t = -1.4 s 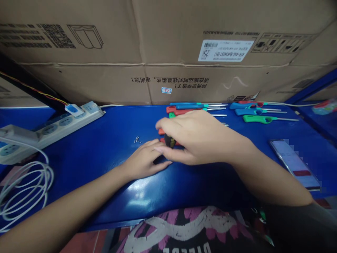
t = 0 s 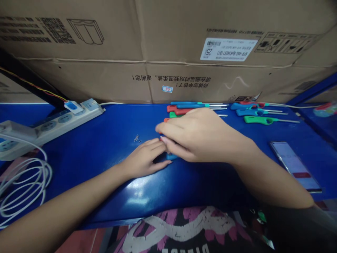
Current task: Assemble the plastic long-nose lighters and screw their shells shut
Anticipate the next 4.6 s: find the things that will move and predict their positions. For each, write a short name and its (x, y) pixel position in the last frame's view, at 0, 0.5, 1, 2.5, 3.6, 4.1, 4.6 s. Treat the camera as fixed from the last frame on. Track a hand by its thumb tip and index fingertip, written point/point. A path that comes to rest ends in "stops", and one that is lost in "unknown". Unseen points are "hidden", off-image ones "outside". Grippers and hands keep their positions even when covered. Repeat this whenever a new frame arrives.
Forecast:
black and yellow screwdriver: (171, 142) (171, 144) (174, 144) (210, 140) (210, 146) stops
blue long-nose lighter: (173, 157) (170, 158) (170, 158) (189, 154) (192, 153) (188, 154) (188, 154)
red long-nose lighter: (164, 140) (164, 140) (164, 140) (164, 140) (188, 142) (180, 142) (180, 142)
left hand: (170, 162)/(171, 154) (169, 161)/(170, 155) (170, 161)/(171, 155) (173, 158)/(171, 157) (176, 154)/(172, 153) (141, 128)/(138, 132) (134, 120)/(138, 121)
right hand: (169, 142)/(157, 130) (168, 147)/(165, 140) (166, 148)/(169, 143) (203, 143)/(203, 145) (204, 151)/(207, 149) (204, 151)/(204, 149) (203, 150)/(204, 150)

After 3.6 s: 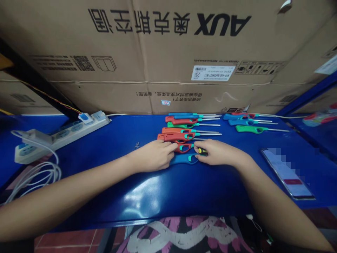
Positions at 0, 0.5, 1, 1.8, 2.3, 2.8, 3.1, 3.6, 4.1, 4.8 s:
black and yellow screwdriver: (203, 152) (203, 152) (203, 152) (209, 137) (200, 115) (194, 150) (195, 139) (186, 136) (187, 134) (178, 115)
blue long-nose lighter: (186, 159) (183, 160) (183, 160) (185, 140) (185, 116) (188, 116) stops
red long-nose lighter: (183, 148) (176, 149) (176, 149) (176, 149) (182, 149) (178, 159) (178, 160) (180, 165) (183, 165) (183, 166)
orange long-nose lighter: (173, 138) (173, 138) (173, 138) (173, 138) (173, 138) (176, 145) (177, 150) (181, 153) (184, 153) (183, 155)
red long-nose lighter: (180, 136) (180, 136) (180, 136) (180, 136) (180, 136) (182, 149) (181, 140) (172, 140) stops
orange long-nose lighter: (179, 131) (179, 131) (179, 131) (179, 131) (179, 131) (179, 131) (179, 131) (175, 131) (177, 136) (168, 134)
left hand: (171, 160)/(168, 159) (142, 136)/(139, 139) (136, 129)/(139, 130) (154, 143)/(157, 141) (173, 152)/(176, 137) (174, 164)/(176, 144) (174, 166)/(170, 141) (174, 171)/(175, 149) (173, 171)/(178, 152) (172, 171)/(169, 159)
right hand: (197, 157)/(200, 155) (197, 157)/(198, 156) (197, 156)/(198, 156) (200, 139)/(200, 138) (194, 117)/(193, 112) (186, 154)/(185, 146) (186, 144)/(185, 135) (177, 139)/(179, 133) (182, 136)/(182, 132) (166, 106)/(168, 109)

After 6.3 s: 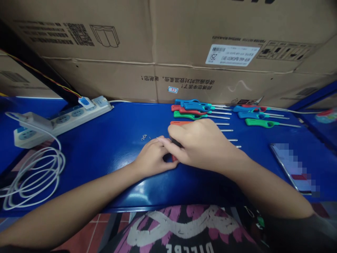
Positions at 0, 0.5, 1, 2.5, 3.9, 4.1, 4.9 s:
black and yellow screwdriver: (176, 142) (176, 145) (175, 138) (177, 141) (184, 145) (181, 144) (184, 145)
red long-nose lighter: (175, 159) hidden hidden (177, 161) (179, 159) (188, 153) (181, 156)
right hand: (163, 140)/(175, 141) (170, 148)/(167, 141) (173, 144)/(171, 137) (172, 144)/(172, 137) (178, 145)/(178, 144) (177, 147)/(171, 139) (182, 149)/(176, 143)

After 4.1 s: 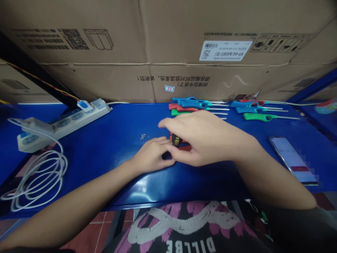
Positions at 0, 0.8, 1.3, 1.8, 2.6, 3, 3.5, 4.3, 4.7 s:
black and yellow screwdriver: (176, 141) (180, 141) (182, 140) (184, 139) (186, 144) (185, 143) (210, 110) (177, 120) (177, 119)
red long-nose lighter: (184, 149) (178, 153) (177, 155) (179, 154) (183, 153) (181, 152) (193, 150) (192, 150) (189, 151)
left hand: (176, 157)/(175, 154) (176, 157)/(175, 154) (177, 158)/(175, 155) (176, 157)/(176, 154) (176, 158)/(175, 154) (176, 158)/(176, 154) (176, 154)/(176, 154) (177, 149)/(171, 152) (145, 127)/(139, 133)
right hand: (172, 143)/(167, 136) (178, 145)/(171, 140) (180, 143)/(166, 133) (178, 140)/(167, 128) (183, 143)/(159, 126) (182, 143)/(165, 131) (195, 113)/(193, 105) (170, 123)/(170, 116) (169, 123)/(168, 116)

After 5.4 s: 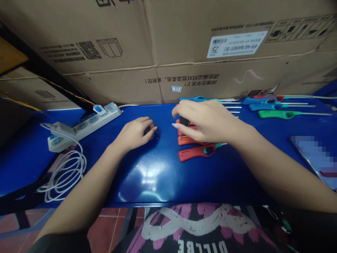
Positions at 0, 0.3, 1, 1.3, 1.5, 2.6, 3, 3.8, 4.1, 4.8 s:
black and yellow screwdriver: (184, 122) (184, 122) (183, 125) (183, 124) (184, 122) (179, 126) (183, 126) (184, 127) (186, 127) (183, 128)
orange long-nose lighter: (192, 141) (189, 141) (186, 143) (189, 144) (191, 144) (185, 147) (185, 145) (183, 146) (187, 145) (182, 147)
left hand: (157, 129)/(153, 133) (179, 145)/(180, 136) (181, 148)/(184, 141) (181, 149)/(184, 142) (181, 150)/(185, 141) (182, 150)/(183, 145) (183, 150)/(184, 144) (182, 150)/(183, 145) (183, 151)/(184, 144) (182, 150)/(181, 145)
right hand: (177, 125)/(177, 119) (176, 125)/(176, 119) (175, 128)/(175, 123) (174, 124)/(176, 121) (175, 122)/(177, 118) (176, 131)/(176, 120) (179, 128)/(177, 122) (180, 130)/(173, 118) (180, 130)/(176, 120) (180, 133)/(170, 118)

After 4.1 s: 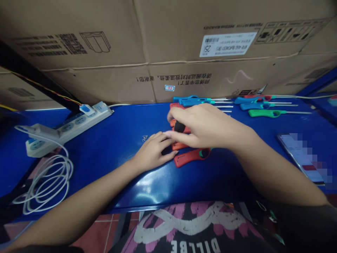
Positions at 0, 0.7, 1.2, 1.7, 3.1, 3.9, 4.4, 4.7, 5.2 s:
black and yellow screwdriver: (180, 127) (176, 129) (177, 132) (177, 128) (177, 128) (179, 130) (177, 130) (175, 129) (184, 121)
right hand: (173, 131)/(169, 120) (173, 135)/(163, 118) (173, 137)/(171, 131) (173, 131)/(167, 121) (175, 131)/(172, 126) (172, 135)/(168, 127) (173, 133)/(168, 124) (172, 135)/(161, 117) (179, 132)/(176, 125)

